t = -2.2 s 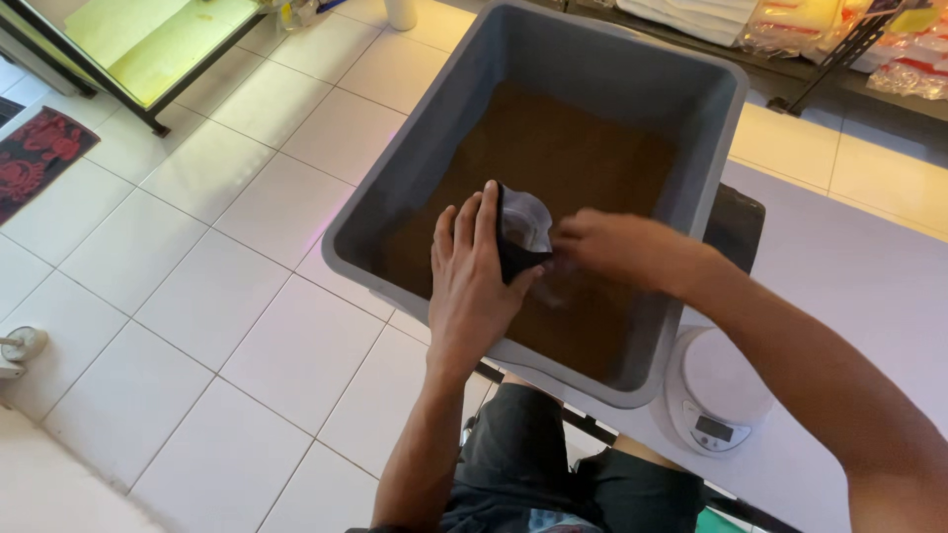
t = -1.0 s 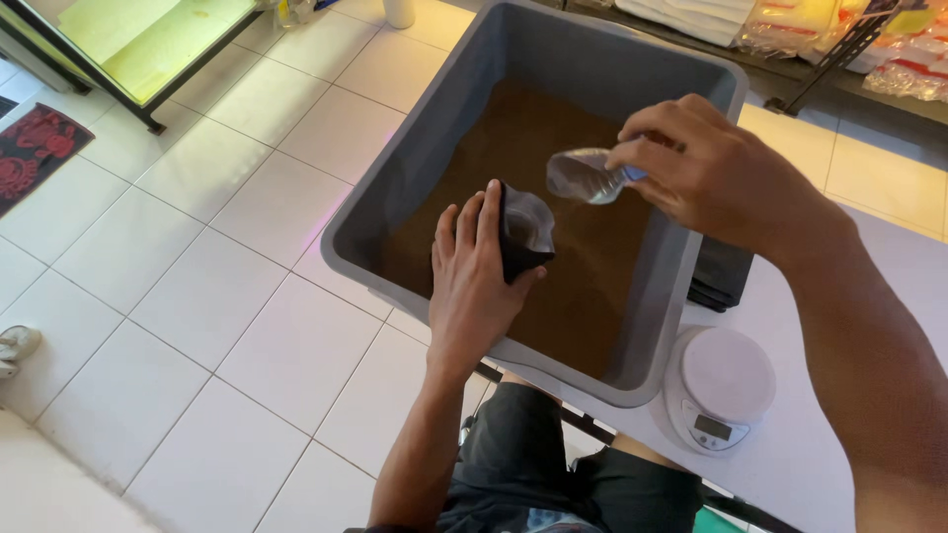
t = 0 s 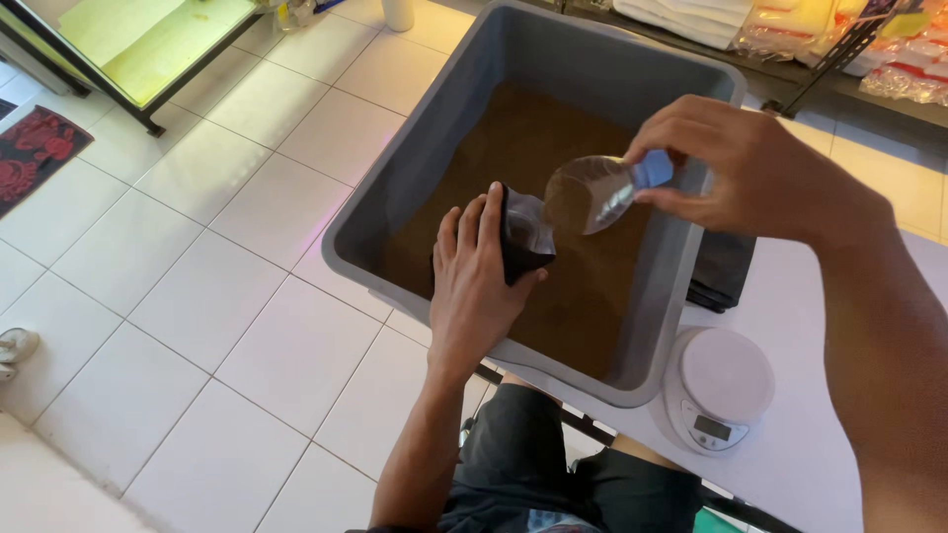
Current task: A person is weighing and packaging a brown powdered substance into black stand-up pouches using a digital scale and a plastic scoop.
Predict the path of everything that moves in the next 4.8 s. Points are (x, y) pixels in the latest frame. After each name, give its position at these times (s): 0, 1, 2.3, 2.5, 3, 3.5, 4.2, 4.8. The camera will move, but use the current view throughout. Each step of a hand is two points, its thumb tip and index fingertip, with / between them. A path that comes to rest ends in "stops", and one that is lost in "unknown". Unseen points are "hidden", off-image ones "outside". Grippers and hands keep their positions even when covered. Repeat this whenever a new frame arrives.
clear plastic bottle scoop with blue cap: (603, 190) (585, 308) (590, 318) (610, 276) (600, 187) (590, 282) (629, 182) (590, 286)
left hand: (540, 274)/(494, 187) (543, 279)/(494, 184) (545, 282)/(496, 186) (546, 281)/(496, 187) (544, 278)/(501, 188) (542, 276)/(498, 187) (545, 277)/(505, 187) (541, 253)/(499, 183)
right hand: (643, 197)/(631, 165) (610, 304)/(585, 277) (609, 312)/(586, 300) (643, 284)/(612, 257) (646, 194)/(629, 156) (613, 267)/(580, 253) (680, 200)/(668, 150) (613, 284)/(587, 246)

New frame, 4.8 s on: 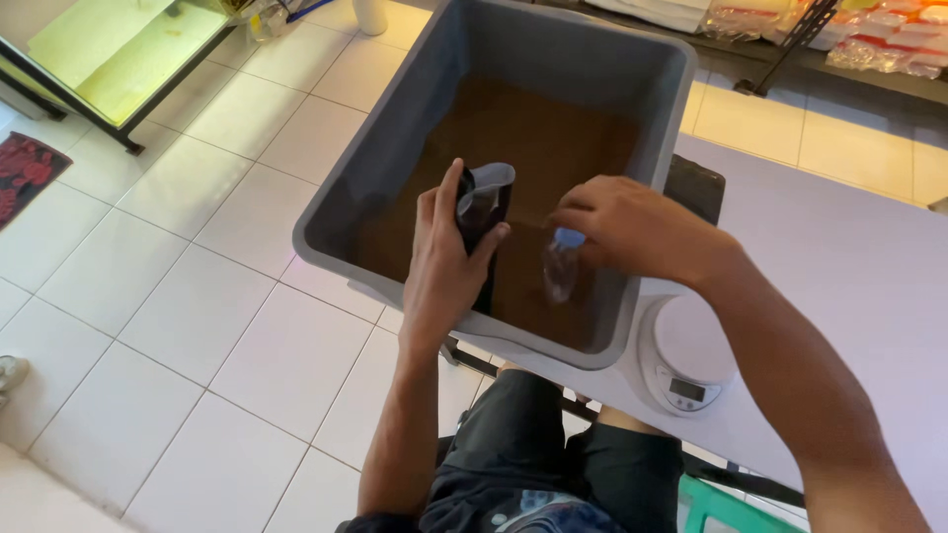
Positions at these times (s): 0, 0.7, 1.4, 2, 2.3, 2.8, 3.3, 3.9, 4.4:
black stand-up pouch: (483, 219) (742, 191) (904, 354) (854, 413) (838, 412) (863, 405) (748, 316) (727, 323) (727, 323)
clear plastic bottle scoop with blue cap: (561, 264) (548, 293) stops
left hand: (502, 229)/(456, 164) (821, 229)/(758, 117) outside/(934, 285) (782, 413)/(843, 360) (780, 409)/(836, 362) (789, 389)/(838, 365) (691, 321)/(718, 288) (636, 331)/(649, 292) (641, 336)/(651, 303)
right hand: (577, 257)/(550, 222) (759, 268)/(757, 259) (934, 407)/(908, 398) (844, 459)/(859, 452) (828, 450)/(836, 448) (864, 436)/(874, 431) (760, 355)/(765, 349) (769, 374)/(780, 358) (752, 378)/(757, 362)

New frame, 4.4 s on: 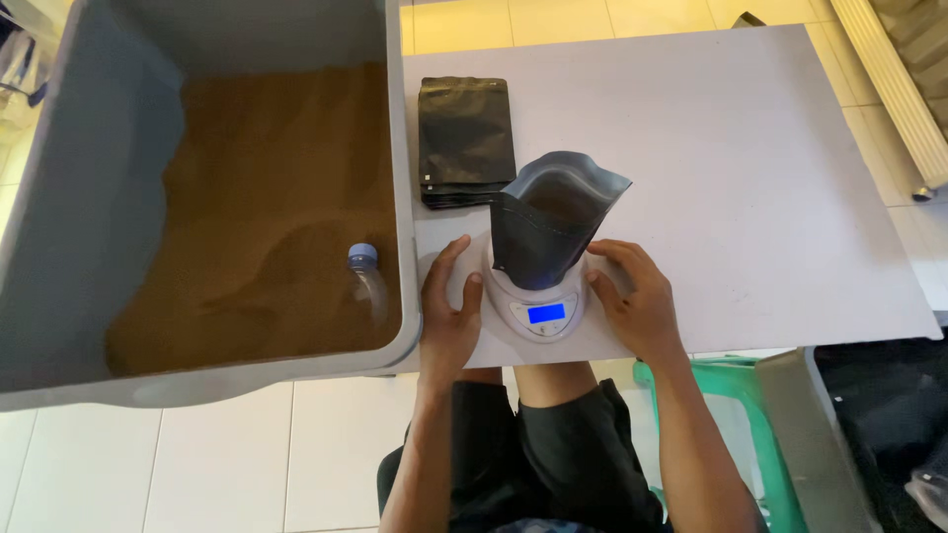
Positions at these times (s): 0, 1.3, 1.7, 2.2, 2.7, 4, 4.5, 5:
black stand-up pouch: (550, 222) (524, 205) (480, 204) (440, 226) (435, 225) (552, 212) stops
left hand: (473, 277)/(466, 239) (475, 234)/(478, 236) (461, 264)/(443, 237) (447, 278)/(420, 234) (444, 277)/(419, 235) (491, 253)/(477, 205) (446, 258)/(447, 224) (477, 258)/(457, 220)
right hand: (592, 265)/(590, 247) (582, 243)/(581, 231) (543, 285)/(607, 207) (498, 276)/(526, 166) (488, 266)/(511, 159) (558, 265)/(587, 202) (584, 255)/(601, 218) (588, 257)/(589, 236)

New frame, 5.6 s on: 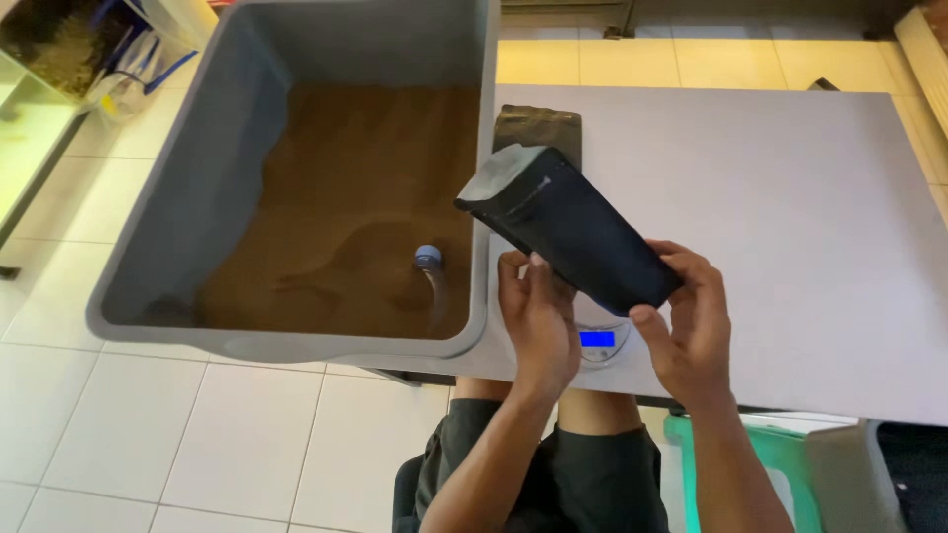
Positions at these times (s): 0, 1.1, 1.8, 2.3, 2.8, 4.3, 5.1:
black stand-up pouch: (567, 230) (526, 225) (535, 222) (627, 236) (621, 242) (621, 242) (663, 252)
left hand: (532, 259)/(539, 258) (530, 265)/(511, 217) (530, 273)/(515, 236) (569, 255)/(583, 229) (539, 268)/(539, 232) (544, 276)/(538, 247) (605, 263)/(616, 257)
right hand: (632, 305)/(665, 262) (598, 268)/(640, 155) (596, 298)/(639, 229) (598, 301)/(638, 250) (663, 272)/(677, 237) (647, 286)/(657, 263) (679, 287)/(683, 280)

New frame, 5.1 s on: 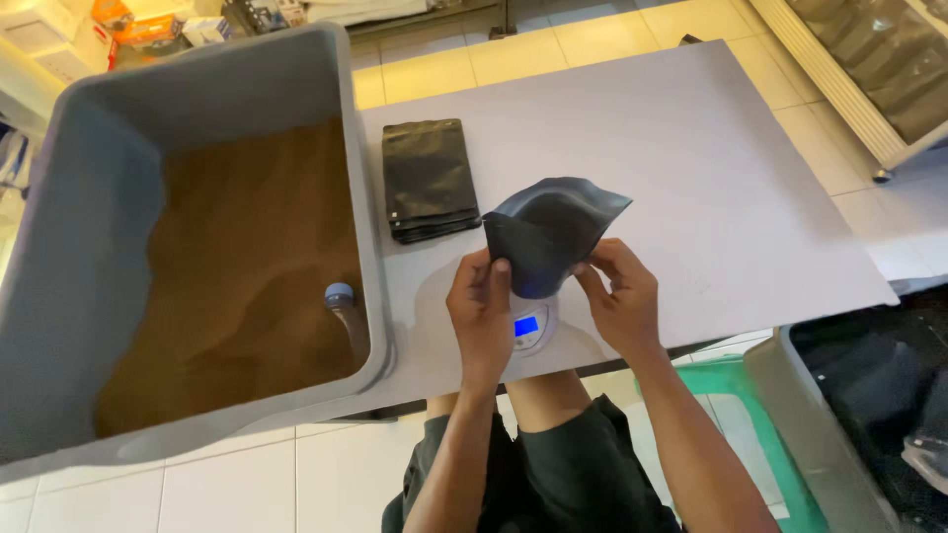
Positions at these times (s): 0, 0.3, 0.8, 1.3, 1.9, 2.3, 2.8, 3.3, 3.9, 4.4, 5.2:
black stand-up pouch: (550, 235) (642, 241) (652, 266) (651, 284) (656, 279) (654, 279) (654, 281) stops
left hand: (496, 260)/(505, 252) (585, 258)/(597, 249) (601, 272)/(608, 263) (647, 281)/(623, 235) (656, 263)/(646, 254) (672, 264)/(668, 247) (669, 273)/(666, 258) (654, 277)/(652, 262) (664, 280)/(658, 253) (677, 274)/(674, 264) (631, 265)/(641, 254)
right hand: (574, 263)/(575, 256) (656, 277)/(656, 271) (682, 281)/(683, 273) (662, 290)/(689, 238) (668, 261)/(682, 263) (666, 266)/(683, 257) (666, 271)/(681, 266) (693, 279)/(708, 279) (688, 287)/(705, 261) (663, 275)/(680, 273) (639, 324)/(645, 282)

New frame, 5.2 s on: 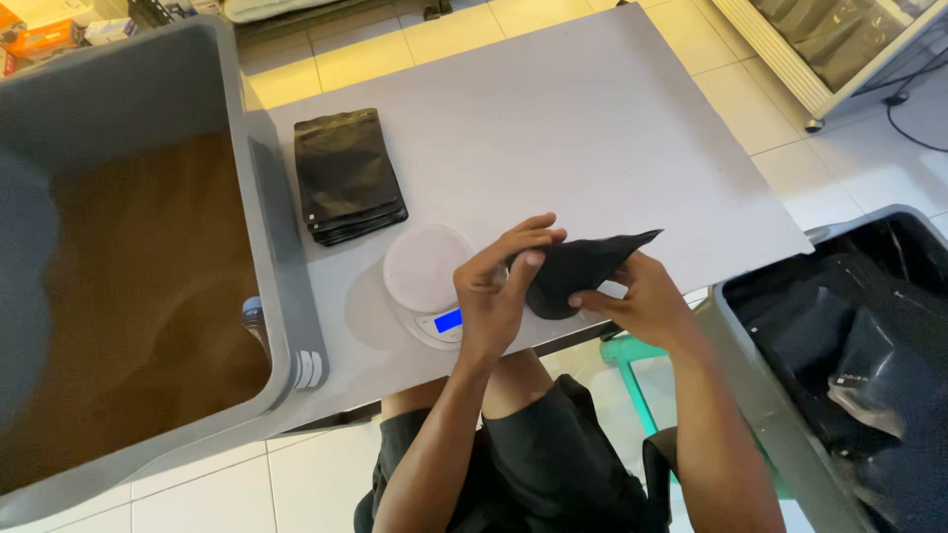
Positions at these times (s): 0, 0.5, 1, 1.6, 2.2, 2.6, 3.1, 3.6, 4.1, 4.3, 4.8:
black stand-up pouch: (578, 269) (718, 277) outside outside outside outside outside outside hidden hidden hidden
left hand: (545, 251)/(554, 239) (703, 256)/(704, 233) outside outside outside outside (936, 360)/outside (474, 253)/(461, 219) (355, 295)/(340, 267) (354, 304)/(341, 279) (357, 296)/(349, 269)
right hand: (574, 306)/(575, 263) (676, 293)/(695, 253) (856, 401)/(932, 363) outside outside outside (944, 364)/outside (508, 265)/(506, 217) (359, 220)/(339, 192) (358, 219)/(340, 194) (365, 218)/(365, 211)

